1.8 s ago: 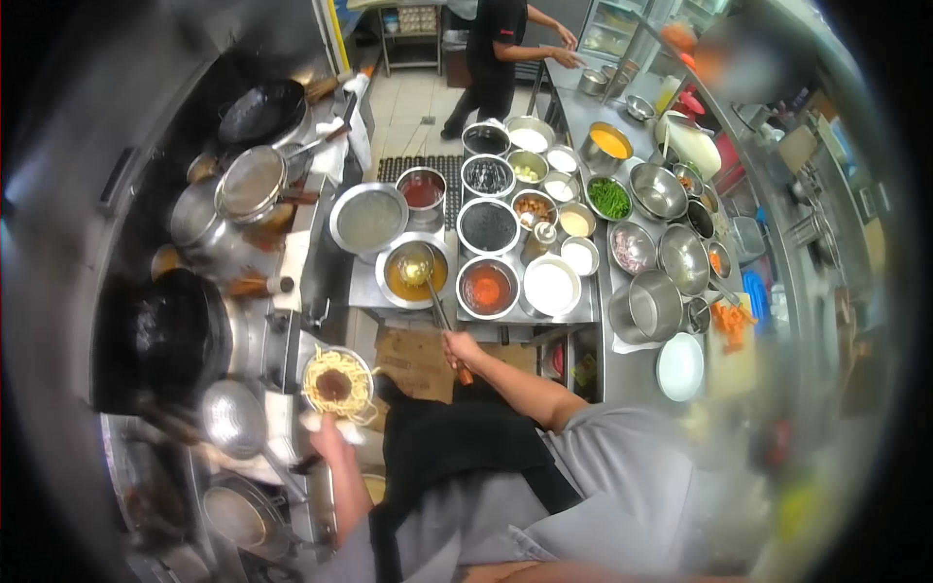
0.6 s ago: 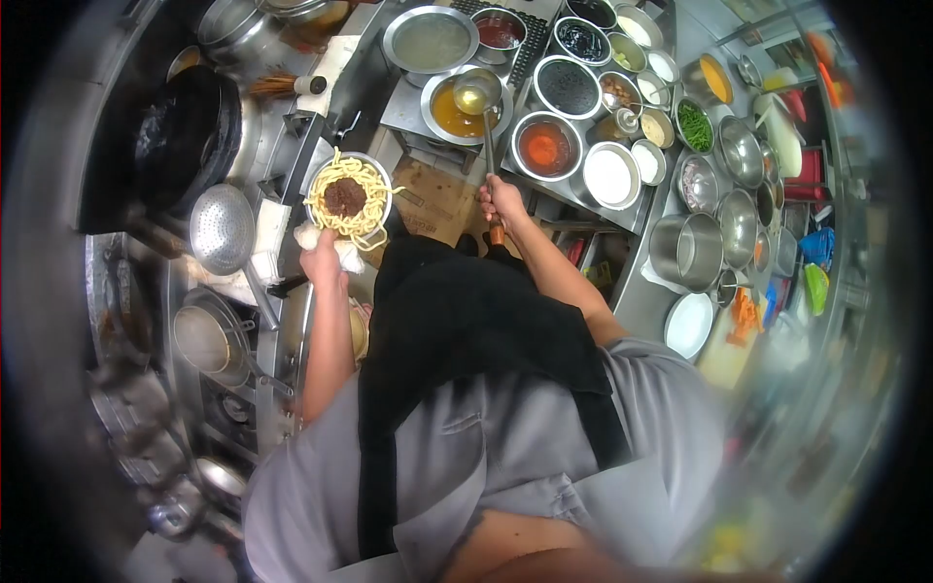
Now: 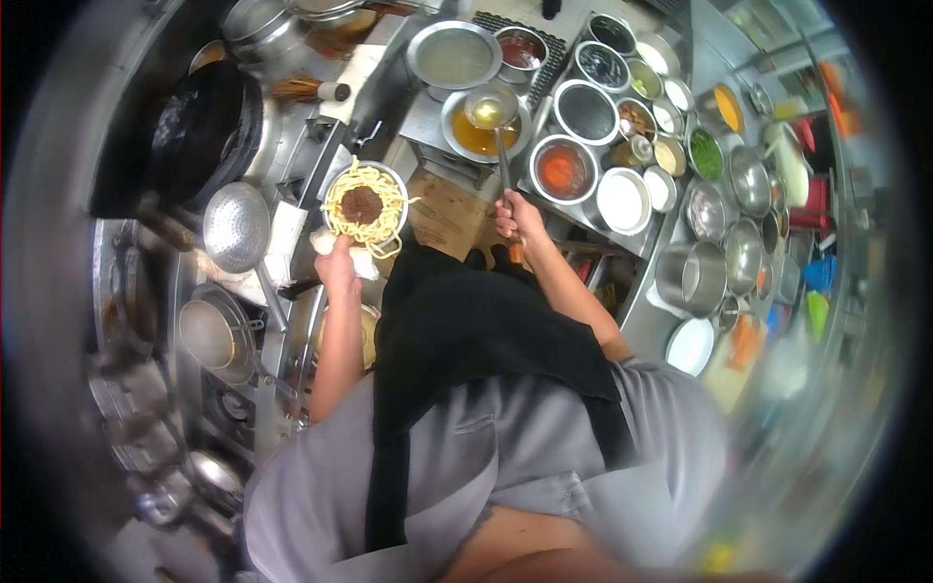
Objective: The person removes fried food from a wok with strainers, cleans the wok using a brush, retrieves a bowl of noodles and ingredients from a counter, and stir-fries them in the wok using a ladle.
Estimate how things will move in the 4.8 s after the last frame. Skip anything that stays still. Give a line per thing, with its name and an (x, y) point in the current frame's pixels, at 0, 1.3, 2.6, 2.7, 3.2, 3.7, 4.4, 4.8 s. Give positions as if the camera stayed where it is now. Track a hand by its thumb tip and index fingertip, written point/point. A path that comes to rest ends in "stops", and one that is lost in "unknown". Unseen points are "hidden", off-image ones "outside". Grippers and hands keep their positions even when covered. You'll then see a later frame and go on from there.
long steel ladle with wooden grip: (501, 152) (219, 90) (338, 61) stops
small metal bowl of noodles: (364, 204) (287, 180) (352, 155) (368, 152) (437, 154) (431, 162) (401, 156) (333, 182)
white cloth: (347, 252) (276, 225) (333, 201) (350, 199) (416, 206) (413, 215) (384, 210) (329, 235)
handful of chopped red onion: (706, 214) (706, 214) (706, 214) (706, 214) (706, 214) (713, 212) (747, 163) (324, 32)
dollop of brown paste: (362, 206) (285, 180) (346, 156) (362, 151) (432, 154) (425, 160) (395, 157) (330, 181)
left hand: (348, 239)/(344, 233) (274, 208)/(273, 204) (339, 183)/(341, 189) (358, 178)/(359, 183) (430, 181)/(427, 182) (426, 188)/(416, 189) (384, 187)/(379, 188) (322, 218)/(318, 216)
right hand: (508, 191)/(500, 204) (237, 102)/(254, 103) (477, 98)/(467, 86) (607, 122)/(601, 107) (720, 193)/(723, 213) (726, 197)/(715, 207) (752, 139)/(741, 141) (321, 20)/(325, 37)

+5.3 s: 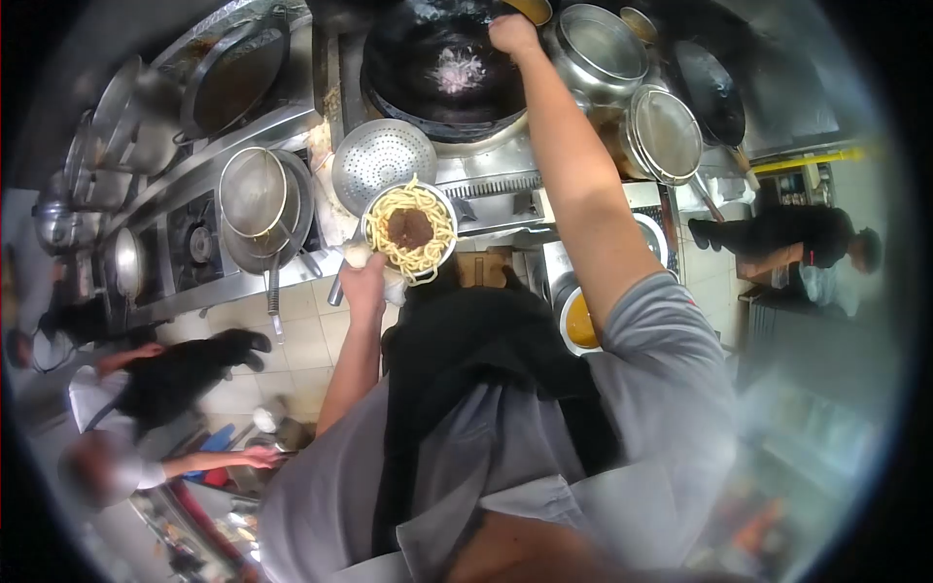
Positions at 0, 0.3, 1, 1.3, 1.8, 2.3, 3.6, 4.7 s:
long steel ladle with wooden grip: (583, 117) (583, 117) (594, 171) (599, 151) (569, 119) (559, 104) (536, 94) (527, 92)
small metal bowl of noodles: (410, 229) (396, 213) (392, 158) (404, 138) (428, 79) (448, 57) hidden (441, 57)
white cloth: (379, 273) (366, 257) (354, 206) (362, 178) (391, 113) (419, 86) hidden (413, 52)
dollop of brown paste: (410, 227) (396, 211) (389, 157) (402, 134) (429, 73) (452, 50) hidden (454, 49)
left hand: (383, 256)/(377, 245) (369, 241)/(364, 233) (361, 189)/(351, 180) (368, 159)/(366, 159) (400, 101)/(396, 102) (426, 71)/(416, 76) unknown
right hand: (488, 25)/(492, 27) (502, 16)/(505, 0) (597, 227)/(606, 230) (594, 220)/(595, 231) (600, 201)/(585, 196) (589, 200)/(581, 197) (577, 161)/(554, 172) (574, 154)/(551, 164)

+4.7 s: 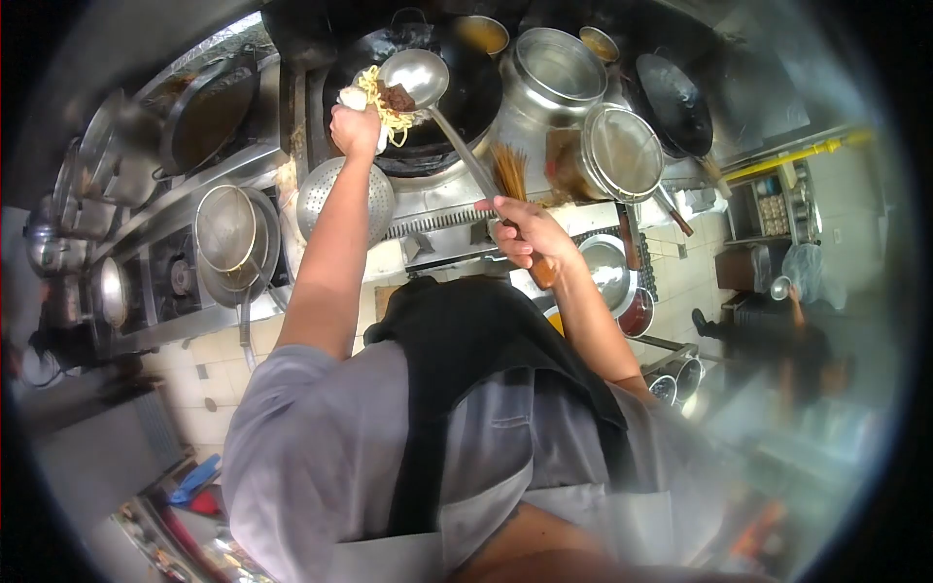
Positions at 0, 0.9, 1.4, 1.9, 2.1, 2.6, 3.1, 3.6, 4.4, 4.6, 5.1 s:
long steel ladle with wooden grip: (458, 144) (465, 146) (465, 144) (472, 141) (473, 136) (481, 100) (443, 126) (438, 137) (463, 144) (478, 126) (460, 131)
small metal bowl of noodles: (385, 106) (390, 109) (396, 107) (396, 104) (394, 102) (348, 118) (338, 208) (346, 209) (343, 216) stops
white cloth: (359, 105) (359, 107) (363, 113) (361, 115) (361, 115) (312, 157) (312, 238) (324, 233) (349, 304) (372, 312) (368, 296)
dollop of brown paste: (397, 98) (394, 98) (415, 102) (411, 92) (410, 90) (423, 44) (410, 96) (403, 113) (430, 122) (444, 110) (431, 108)
left hand: (369, 106)/(349, 112) (370, 108)/(351, 116) (373, 113)/(357, 121) (370, 113)/(355, 123) (371, 111)/(357, 122) (319, 145)/(320, 153) (316, 229)/(314, 239) (326, 226)/(320, 236) (342, 289)/(340, 284) (368, 302)/(369, 297) (369, 289)/(366, 284)
right hand: (502, 201)/(482, 211) (517, 193)/(494, 204) (499, 215)/(501, 228) (525, 204)/(503, 209) (526, 199)/(502, 204) (533, 180)/(507, 181) (468, 190)/(478, 180) (464, 202)/(471, 187) (485, 195)/(490, 189) (488, 178)/(493, 174) (471, 184)/(476, 178)

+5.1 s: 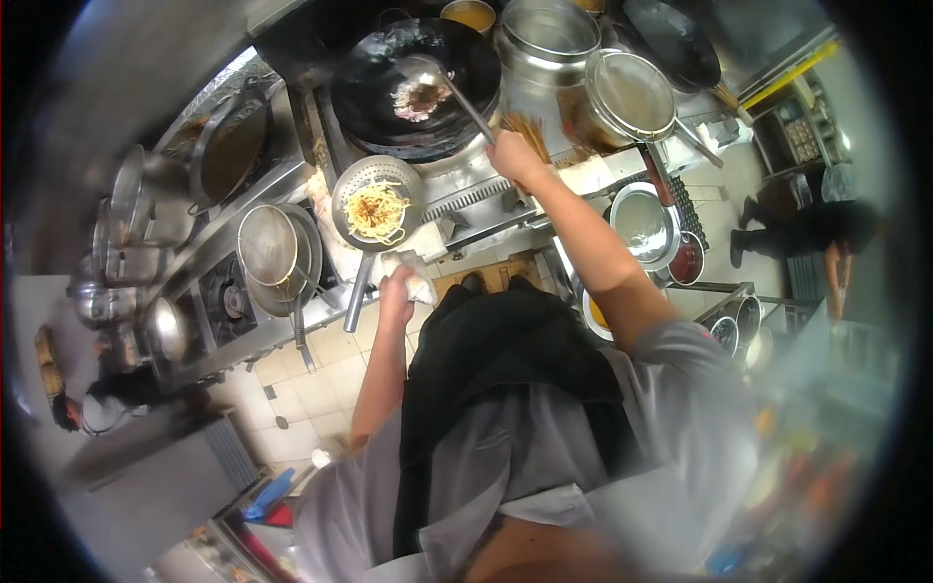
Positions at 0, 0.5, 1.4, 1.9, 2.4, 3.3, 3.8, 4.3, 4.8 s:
long steel ladle with wooden grip: (462, 102) (455, 107) (428, 115) (429, 120) (437, 119) (455, 92) (450, 112) (447, 104) (493, 127)
white cloth: (410, 277) (410, 275) (403, 255) (406, 259) (417, 259) (415, 257) (418, 265) (433, 267) (478, 298)
dollop of brown paste: (429, 87) (424, 98) stops
left hand: (408, 269)/(406, 266) (405, 264)/(409, 259) (401, 247)/(406, 242) (403, 246)/(411, 245) (412, 248)/(415, 244) (412, 250)/(419, 243) (418, 257)/(424, 253) (434, 262)/(436, 255) (481, 291)/(484, 285)
right hand: (485, 148)/(490, 143) (476, 158)/(485, 156) (454, 160)/(460, 161) (456, 164)/(465, 162) (462, 158)/(469, 157) (469, 136)/(478, 134) (463, 151)/(478, 151) (472, 154)/(479, 157) (505, 178)/(512, 177)

